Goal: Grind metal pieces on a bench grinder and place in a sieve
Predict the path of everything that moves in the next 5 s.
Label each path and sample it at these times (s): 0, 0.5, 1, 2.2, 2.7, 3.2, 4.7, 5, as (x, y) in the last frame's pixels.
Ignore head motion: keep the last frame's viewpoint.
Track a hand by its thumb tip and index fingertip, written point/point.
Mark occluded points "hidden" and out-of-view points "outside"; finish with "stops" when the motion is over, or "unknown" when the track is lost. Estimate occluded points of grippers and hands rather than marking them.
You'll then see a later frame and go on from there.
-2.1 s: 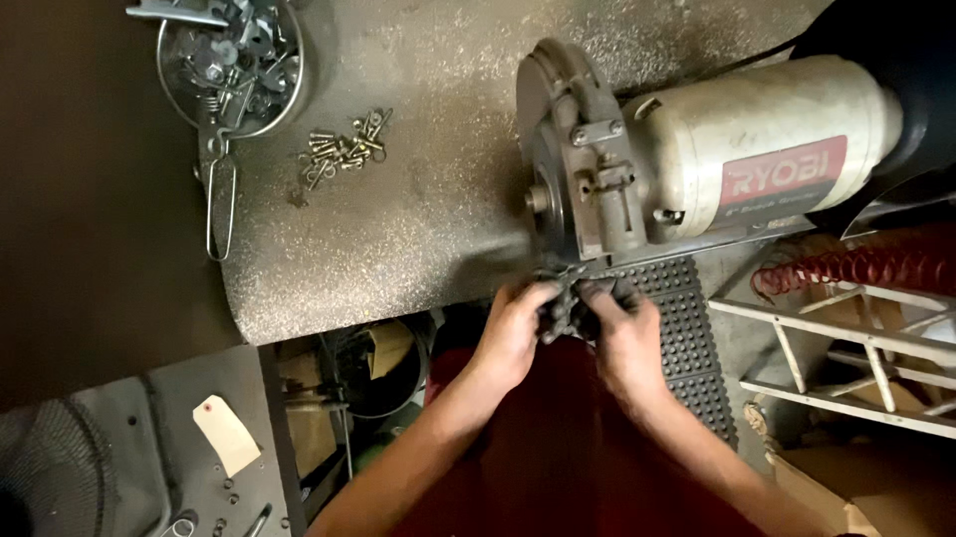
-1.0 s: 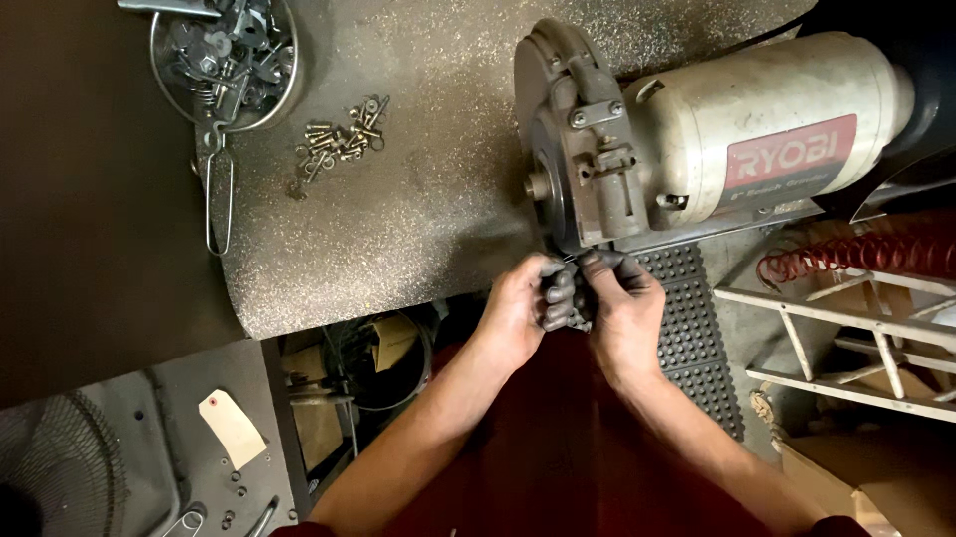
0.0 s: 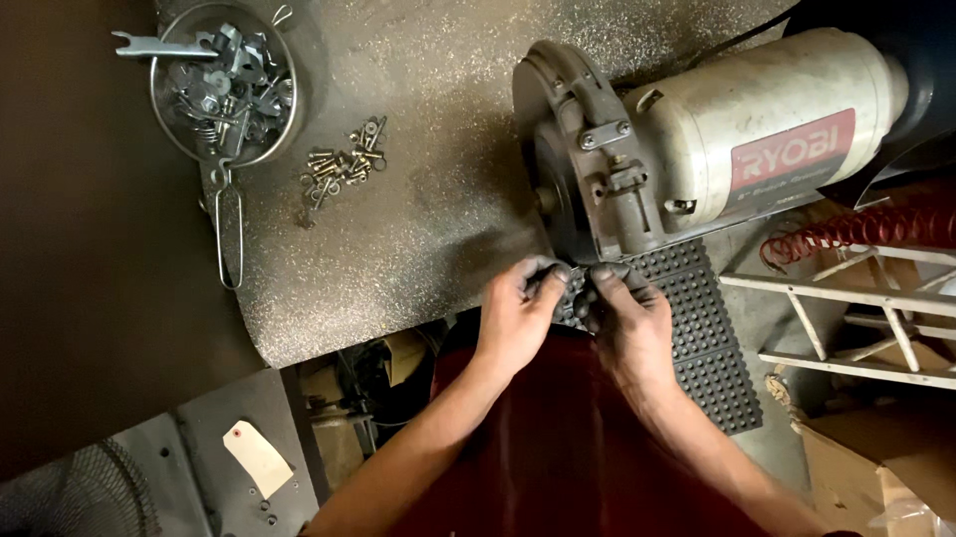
left hand: (566, 271)/(567, 276) (573, 259)/(573, 286) (573, 264)/(569, 276) (580, 291)/(573, 277) (587, 272)/(584, 270) (587, 269)/(581, 269) (563, 287)/(566, 277) (573, 284)/(580, 277)
right hand: (595, 266)/(592, 278) (602, 261)/(591, 273) (605, 259)/(593, 269) (608, 276)/(604, 276) (600, 263)/(593, 272) (602, 261)/(597, 272) (601, 296)/(590, 296) (587, 280)/(594, 282)

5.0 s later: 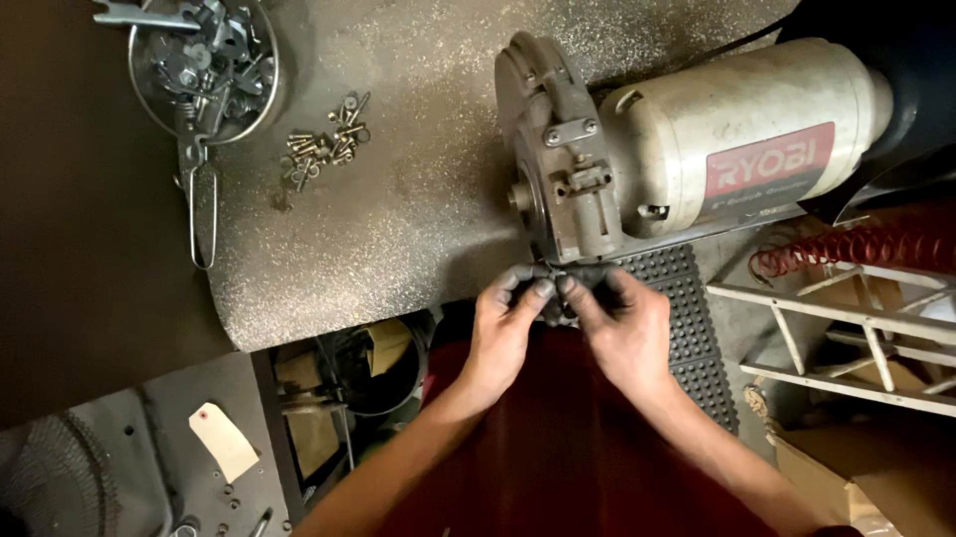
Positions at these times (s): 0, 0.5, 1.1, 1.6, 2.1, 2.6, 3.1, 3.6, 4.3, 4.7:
left hand: (548, 284)/(556, 277) (551, 279)/(553, 274) (560, 282)/(558, 287) (573, 285)/(571, 292) (566, 283)/(570, 289) (558, 282)/(561, 279) (550, 291)/(555, 290) (554, 280)/(557, 287) (554, 298)/(553, 283) (549, 281)/(554, 285)
right hand: (561, 281)/(568, 283) (568, 275)/(576, 284) (571, 296)/(576, 288) (582, 299)/(584, 293) (573, 292)/(578, 289) (556, 288)/(564, 288) (549, 302)/(556, 298) (559, 289)/(566, 287) stops

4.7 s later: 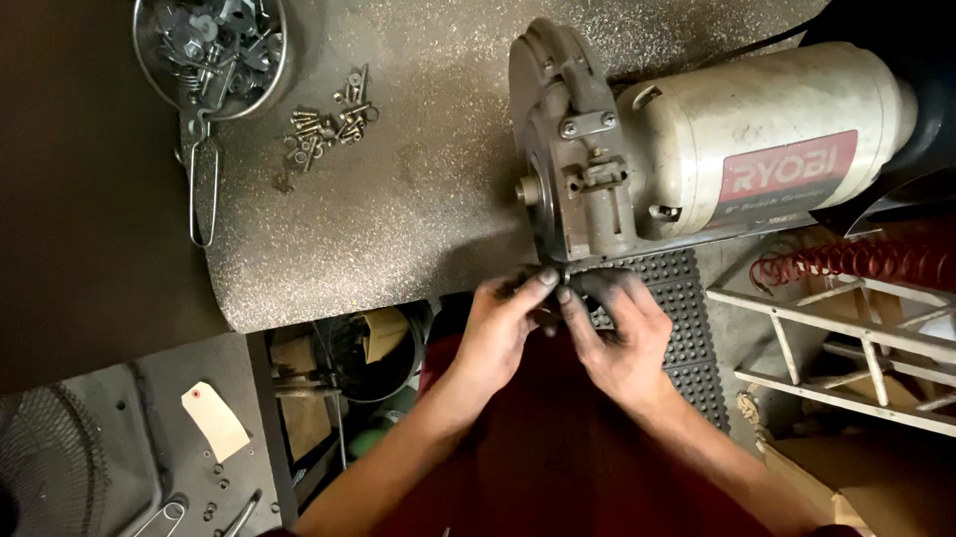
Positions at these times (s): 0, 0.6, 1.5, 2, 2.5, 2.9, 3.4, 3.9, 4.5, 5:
left hand: (555, 279)/(560, 283) (557, 273)/(553, 279) (561, 290)/(555, 277) (563, 286)/(560, 285) (562, 288)/(563, 303) (566, 286)/(558, 306) (548, 288)/(550, 280) (542, 271)/(542, 275) (553, 273)/(555, 282) (549, 268)/(549, 271)

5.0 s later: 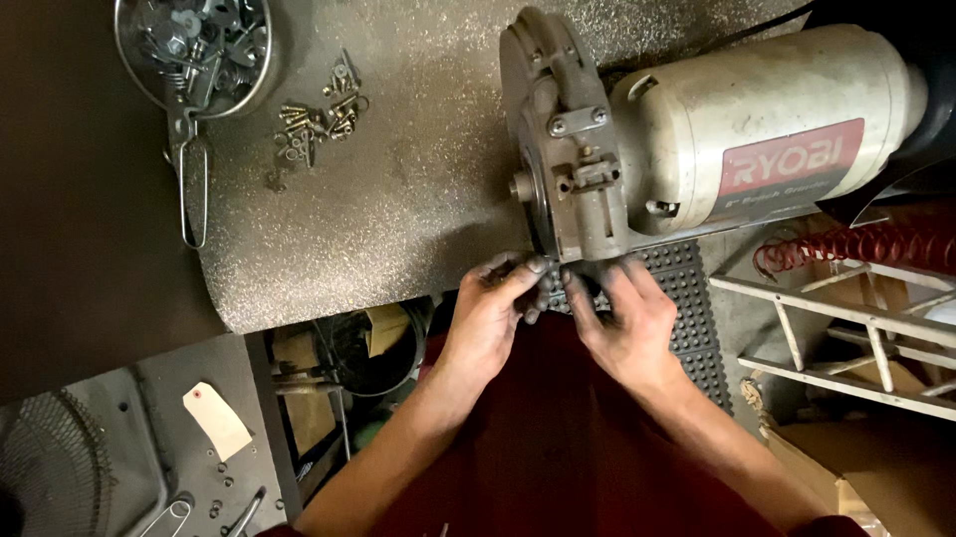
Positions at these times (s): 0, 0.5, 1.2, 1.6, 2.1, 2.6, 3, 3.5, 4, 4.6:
small metal wire spring clip: (554, 265) (562, 266) (569, 304) (559, 290) (554, 274) (563, 276) (558, 296) (558, 296) (558, 267) (555, 260)
left hand: (545, 265)/(545, 267) (547, 273)/(552, 279) (556, 347)/(561, 339) (539, 299)/(540, 279) (542, 279)/(548, 274) (553, 285)/(554, 284) (543, 306)/(547, 301) (552, 286)/(549, 291) (553, 278)/(551, 275) (546, 267)/(535, 259)
right hand: (574, 276)/(582, 277) (579, 274)/(582, 278) (582, 324)/(579, 310) (560, 303)/(562, 299) (554, 283)/(557, 275) (563, 287)/(565, 276) (576, 303)/(559, 293) (562, 322)/(569, 298) (582, 285)/(585, 285) (572, 262)/(570, 273)

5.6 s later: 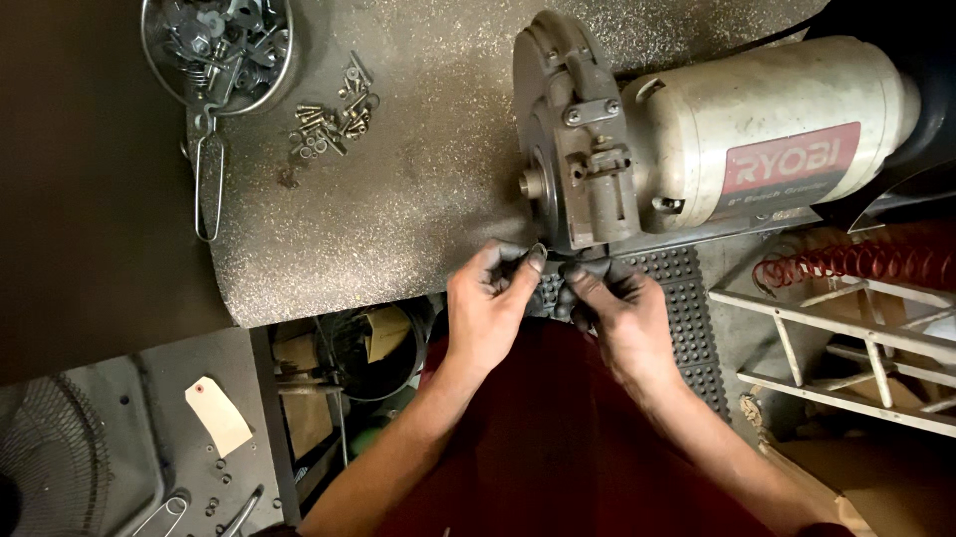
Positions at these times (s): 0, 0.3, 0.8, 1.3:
small metal wire spring clip: (547, 254) (564, 263) (568, 263) (556, 275)
left hand: (535, 259)/(534, 259) (555, 285)/(553, 274) (559, 281)/(558, 271) (551, 289)/(551, 276)

